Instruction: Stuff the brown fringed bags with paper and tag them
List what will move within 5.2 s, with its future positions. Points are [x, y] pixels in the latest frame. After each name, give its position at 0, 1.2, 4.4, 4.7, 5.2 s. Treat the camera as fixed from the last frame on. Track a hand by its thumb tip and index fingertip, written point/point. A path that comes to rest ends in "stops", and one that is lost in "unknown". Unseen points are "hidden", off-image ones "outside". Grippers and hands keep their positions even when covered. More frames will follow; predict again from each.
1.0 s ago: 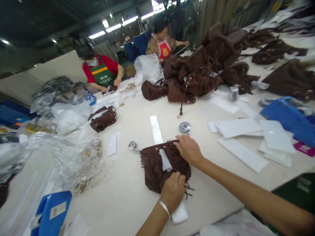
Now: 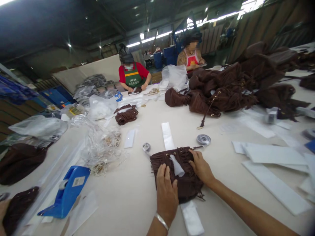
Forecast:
brown hang tag with string: hidden hidden hidden [76, 152] [107, 137]
left hand: [173, 185]/[171, 172] [178, 193]/[177, 178] unknown
right hand: [191, 161]/[189, 151] [181, 184]/[182, 165] [48, 149]/[59, 149] [72, 149]/[74, 149] [107, 137]/[108, 139]

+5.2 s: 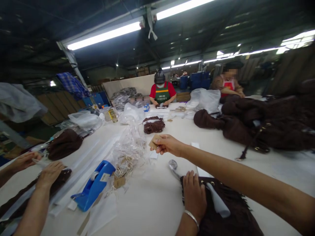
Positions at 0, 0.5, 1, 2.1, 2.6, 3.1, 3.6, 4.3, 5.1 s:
brown fringed bag with coiled straps: [220, 210] [220, 210] [220, 210] [220, 210] [220, 210] [221, 214] [219, 207] [213, 201] [214, 203]
brown hang tag with string: [154, 142] [232, 160] outside outside hidden hidden hidden [191, 163] [191, 165]
left hand: [202, 188]/[198, 175] [207, 185]/[200, 170] outside outside [227, 182]/[230, 188] [186, 184]/[187, 174] [187, 191]/[187, 186] [183, 171]/[185, 178] [179, 174]/[182, 182]
right hand: [154, 142]/[153, 144] [234, 160]/[227, 162] outside outside [230, 181]/[229, 185] [186, 165]/[186, 167] [190, 160]/[189, 161] [187, 171]/[185, 174] [187, 175]/[187, 175]

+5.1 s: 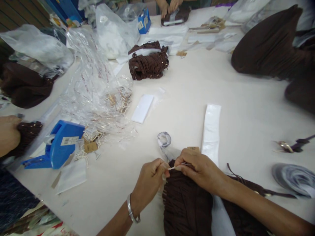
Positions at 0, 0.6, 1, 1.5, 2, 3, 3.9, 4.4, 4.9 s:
brown fringed bag with coiled straps: [209, 208] [211, 205] [206, 201] [206, 201] [205, 201] [204, 200] [205, 203] [199, 207] [199, 207]
brown hang tag with string: [193, 151] [194, 151] [194, 148] [193, 148] [192, 148] [191, 148] hidden hidden [175, 158]
left hand: [166, 163]/[168, 173] [162, 149]/[160, 150] [163, 151]/[160, 152] [162, 150]/[159, 151] [162, 150]/[159, 151] [161, 149]/[159, 149] [158, 150]/[156, 152] [157, 151]/[156, 151] [160, 150]/[157, 147]
right hand: [180, 166]/[178, 167] [181, 162]/[179, 165] [178, 156]/[178, 160] [178, 158]/[176, 161] [177, 158]/[175, 161] [177, 159]/[174, 161] [166, 164]/[167, 165] [165, 165]/[164, 166] [162, 168]/[162, 168]

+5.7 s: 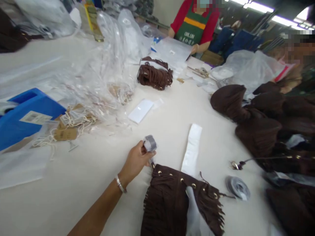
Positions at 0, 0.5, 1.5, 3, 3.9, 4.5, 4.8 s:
brown fringed bag with coiled straps: [182, 205] [189, 195] [186, 192] [185, 191] [185, 187] [184, 188] [180, 190]
left hand: [156, 152]/[153, 149] [154, 154]/[151, 154] [152, 153]/[150, 152] [149, 153]/[149, 152] [149, 153]/[148, 151] [149, 152]/[147, 151] [150, 151]/[145, 151]

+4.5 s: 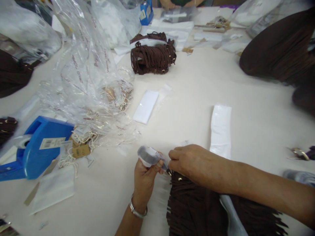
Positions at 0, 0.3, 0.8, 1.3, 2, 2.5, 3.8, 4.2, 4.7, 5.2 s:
brown fringed bag with coiled straps: [219, 210] [211, 217] outside outside outside outside outside outside hidden hidden
left hand: [162, 160]/[160, 158] [163, 159]/[158, 158] [166, 157]/[158, 154] [151, 174]/[152, 165] [166, 175]/[166, 179] [166, 179]/[169, 176] [169, 185]/[172, 188] [175, 181]/[174, 184] [157, 187]/[156, 193] [176, 183]/[173, 179]
right hand: [178, 170]/[178, 172] [178, 169]/[178, 174] [170, 175]/[171, 174] [172, 177]/[173, 175] [174, 177]/[173, 174] [175, 174]/[172, 161] [174, 177]/[170, 168] [179, 177]/[168, 171] [177, 183]/[168, 182] [178, 180]/[174, 179]

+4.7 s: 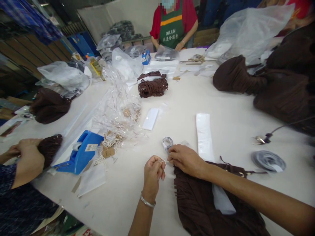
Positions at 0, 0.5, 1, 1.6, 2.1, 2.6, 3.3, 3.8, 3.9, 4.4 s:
brown hang tag with string: hidden hidden hidden [175, 154] [173, 153] [169, 162] [162, 165] [167, 166] [170, 167] [147, 168]
left hand: [161, 161]/[162, 166] [173, 160]/[172, 160] [170, 161]/[171, 162] [173, 165]/[176, 160] [170, 161]/[171, 156] [172, 159]/[164, 149] [168, 161]/[167, 165] [170, 168]/[168, 161] [176, 166]/[175, 164] [139, 169]/[139, 175]
right hand: [174, 160]/[169, 161] [174, 157]/[172, 159] [177, 156]/[176, 158] [181, 152]/[179, 144] [181, 163]/[174, 163] [178, 156]/[174, 159] [171, 155]/[173, 158] [178, 157]/[179, 160] stops

